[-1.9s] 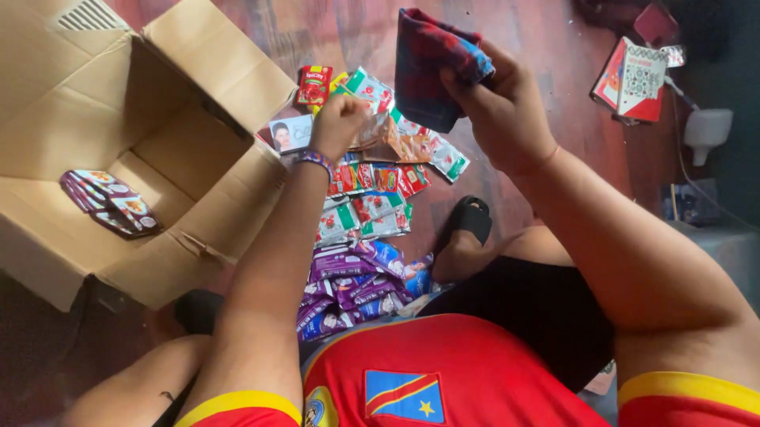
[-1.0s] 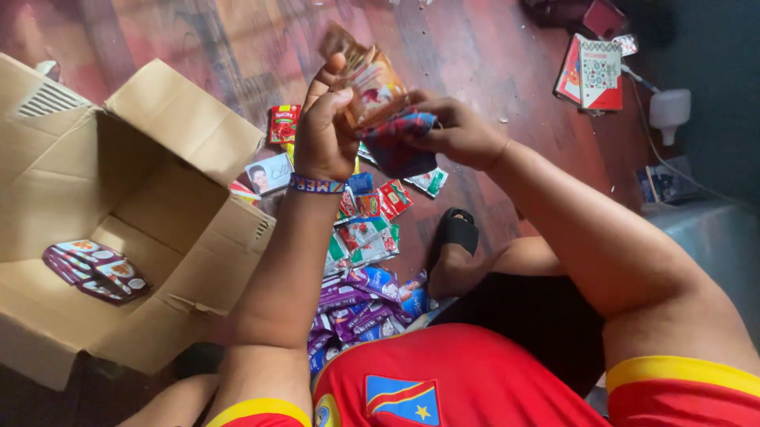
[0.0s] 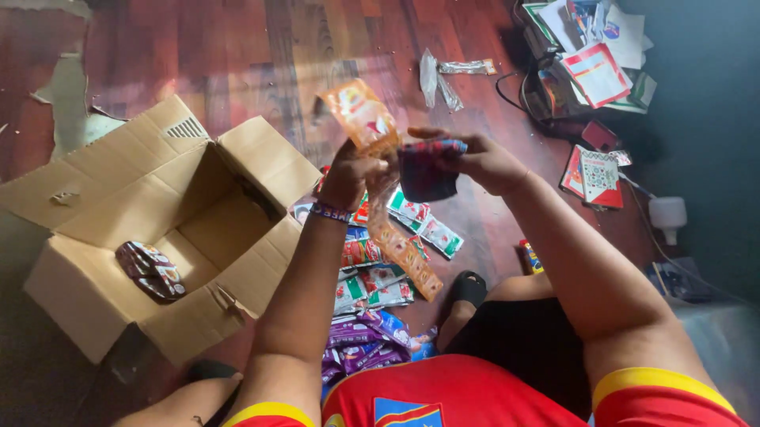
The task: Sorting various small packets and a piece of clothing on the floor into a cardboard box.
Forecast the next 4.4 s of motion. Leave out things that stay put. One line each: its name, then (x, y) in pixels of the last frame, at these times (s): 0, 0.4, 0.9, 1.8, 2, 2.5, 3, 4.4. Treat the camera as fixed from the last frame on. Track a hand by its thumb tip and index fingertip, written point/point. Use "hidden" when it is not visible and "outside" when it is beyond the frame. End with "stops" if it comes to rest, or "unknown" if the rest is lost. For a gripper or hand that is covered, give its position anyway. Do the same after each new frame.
red and blue cloth: (429, 168) (402, 202) (430, 126) (365, 147) (379, 138) (368, 152) (367, 175) (395, 123)
strip of orange sachets: (382, 202) (377, 165) (394, 170) (354, 112) (397, 203) (374, 101) (353, 111) (379, 92)
left hand: (373, 164)/(377, 130) (343, 128)/(361, 108) (353, 117)/(397, 117) (324, 110)/(383, 95) (320, 115)/(385, 98) (319, 113)/(385, 84) (328, 106)/(371, 94) (333, 123)/(389, 85)
right hand: (433, 173)/(412, 149) (402, 194)/(400, 191) (437, 122)/(432, 104) (377, 201)/(353, 160) (390, 170)/(372, 128) (366, 211)/(367, 135) (362, 218)/(364, 166) (398, 154)/(414, 94)

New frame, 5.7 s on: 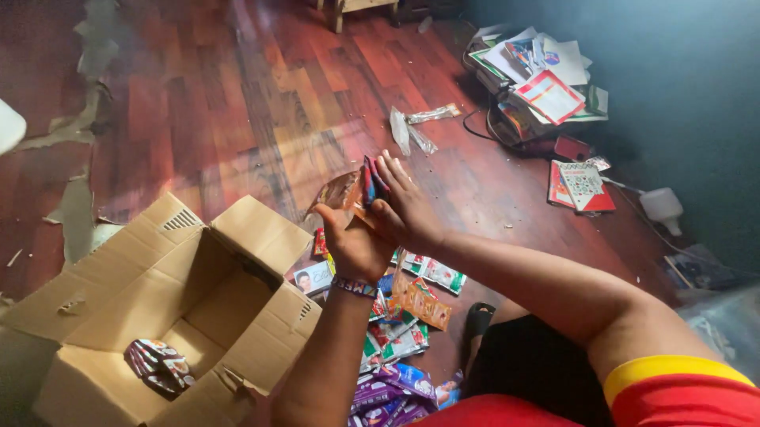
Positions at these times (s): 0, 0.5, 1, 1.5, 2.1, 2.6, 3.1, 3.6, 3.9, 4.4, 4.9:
red and blue cloth: (372, 181) (354, 223) (342, 265) (399, 205) (370, 202) (353, 226) (393, 177) (399, 226) (419, 169) (376, 211) (377, 189)
strip of orange sachets: (354, 204) (421, 308) (360, 207) (372, 228) (416, 309) (415, 314) (376, 235) (354, 202) (374, 234) (397, 276) (382, 229)
left hand: (315, 216)/(368, 182) (312, 220)/(363, 178) (285, 218)/(352, 171) (268, 207)/(333, 164) (325, 213)/(378, 185) (297, 220)/(359, 175) (277, 216)/(357, 168) (300, 201)/(357, 170) (317, 207)/(380, 177) (326, 216)/(393, 195) (327, 214)/(384, 177)
right hand: (373, 205)/(381, 158) (352, 258)/(346, 204) (347, 309)/(333, 245) (401, 207)/(381, 205) (371, 252)/(373, 189) (364, 269)/(359, 206) (397, 186)/(386, 162) (394, 207)/(382, 211) (424, 162)/(420, 161) (377, 219)/(369, 198) (376, 207)/(370, 171)

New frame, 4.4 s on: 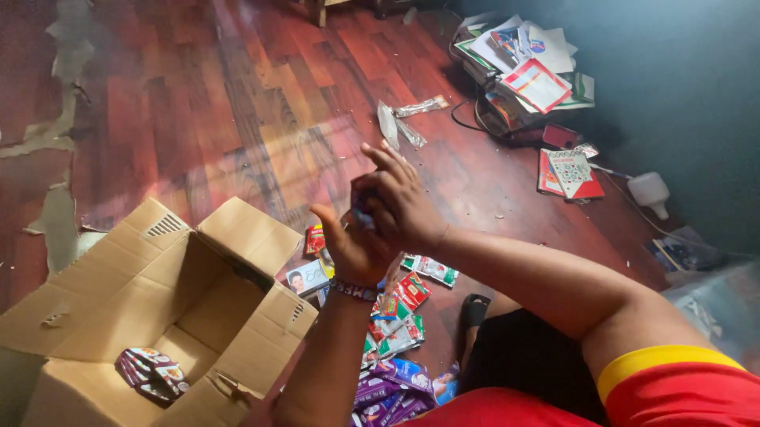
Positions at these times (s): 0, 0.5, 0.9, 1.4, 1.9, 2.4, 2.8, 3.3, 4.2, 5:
red and blue cloth: (362, 208) (363, 185) (360, 186) (370, 180) (386, 205) (337, 257) (330, 272) (381, 244) (353, 257) (396, 201)
strip of orange sachets: (386, 273) (370, 226) (370, 227) (354, 219) (363, 233) (355, 213) (348, 215) (343, 228) (390, 212) (359, 206)
left hand: (311, 213)/(380, 191) (313, 211)/(371, 173) (313, 207)/(369, 170) (277, 210)/(354, 169) (278, 202)/(345, 168) (285, 214)/(353, 170) (278, 222)/(343, 173) (276, 207)/(326, 178) (316, 219)/(366, 176) (327, 203)/(351, 169)
right hand: (364, 216)/(355, 194) (363, 203)/(355, 167) (364, 199)/(351, 171) (377, 180)/(371, 155) (369, 219)/(368, 199) (344, 319)/(320, 260) (341, 288)/(320, 238) (369, 233)/(358, 213) (352, 275)/(349, 217) (379, 223)/(383, 201)

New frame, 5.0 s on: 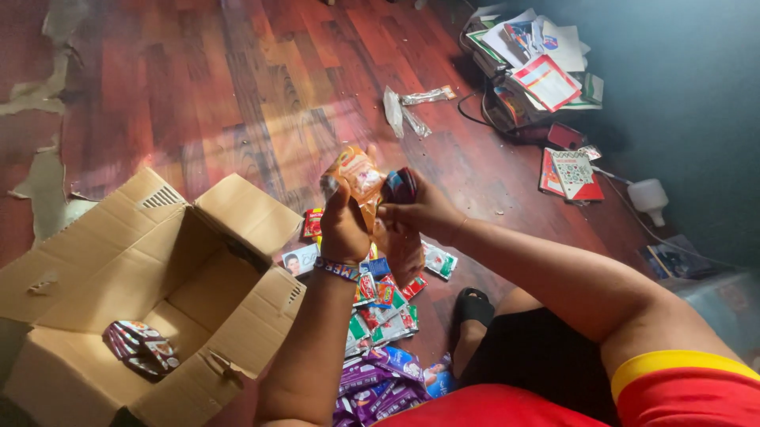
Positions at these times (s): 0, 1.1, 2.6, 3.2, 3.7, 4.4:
red and blue cloth: (400, 187) (365, 200) (362, 216) (374, 204) (416, 184) (360, 213)
strip of orange sachets: (363, 190) (351, 182) (368, 193) (378, 263) (389, 223) (370, 154)
left hand: (332, 184)/(357, 150) (317, 186)/(359, 159) (302, 197)/(360, 153) (321, 179)/(379, 168) (400, 221)/(393, 170) (315, 196)/(373, 154)
right hand: (382, 209)/(386, 187) (356, 272)/(347, 216) (350, 299)/(339, 220) (379, 225)/(359, 194) (413, 207)/(406, 187) (358, 262)/(342, 184)

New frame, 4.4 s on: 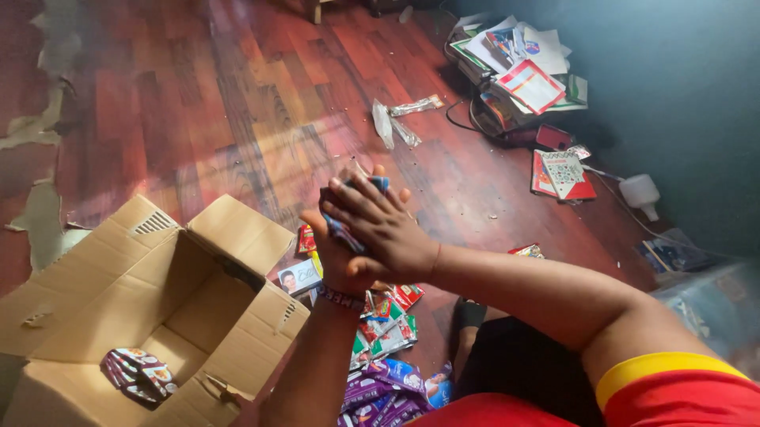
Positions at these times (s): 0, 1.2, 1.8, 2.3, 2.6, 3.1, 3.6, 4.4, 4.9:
red and blue cloth: (347, 228) (379, 162) (348, 207) (351, 234) (387, 183) (395, 182) (353, 225) (354, 197) (384, 184)
strip of orange sachets: (354, 170) (350, 171) (316, 196) (324, 187) (356, 216) (357, 223) (348, 208) (325, 218) (340, 189)
left hand: (302, 214)/(357, 169) (365, 211)/(367, 181) (297, 217)/(351, 189) (285, 217)/(345, 181) (333, 202)/(338, 164) (300, 199)/(353, 170) (297, 221)/(364, 179) (269, 219)/(316, 175) (341, 212)/(380, 186)
right hand: (348, 277)/(328, 200) (375, 176)/(374, 149) (354, 233)/(346, 211) (366, 246)/(338, 216) (385, 175)/(372, 161) (380, 192)/(392, 184) (358, 282)/(331, 247) (351, 245)/(350, 186) (367, 215)/(372, 162)

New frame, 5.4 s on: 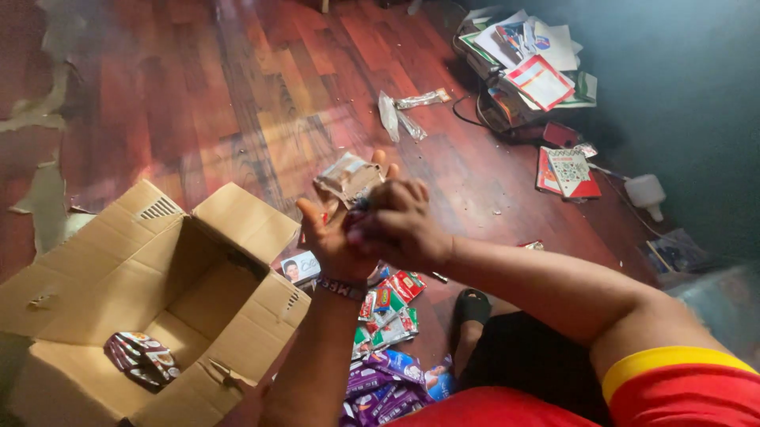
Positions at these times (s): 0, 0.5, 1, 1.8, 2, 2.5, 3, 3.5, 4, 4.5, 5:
red and blue cloth: (363, 225) (337, 248) (378, 224) (362, 230) (367, 233) (379, 241) (389, 248) (357, 258) (408, 163) (398, 180) (361, 203)
strip of orange sachets: (348, 180) (332, 186) (333, 202) (330, 192) (342, 202) (378, 221) (339, 215) (351, 199) (358, 224) (350, 207) (334, 200)
left hand: (296, 203)/(357, 156) (261, 203)/(334, 156) (249, 197)/(311, 145) (295, 197)/(345, 159) (325, 196)/(363, 158) (317, 198)/(379, 166) (276, 181)/(326, 158) (310, 217)/(351, 168) (273, 207)/(310, 160) (278, 207)/(342, 163) (298, 211)/(355, 176)
right hand: (365, 249)/(359, 232) (351, 291)/(328, 252) (367, 222)/(353, 209) (354, 250)/(347, 193) (369, 201)/(367, 158) (386, 164)/(383, 161) (361, 242)/(360, 234) (358, 260)/(337, 228) (393, 176)/(387, 143) (374, 206)/(384, 151) (356, 223)/(340, 165)

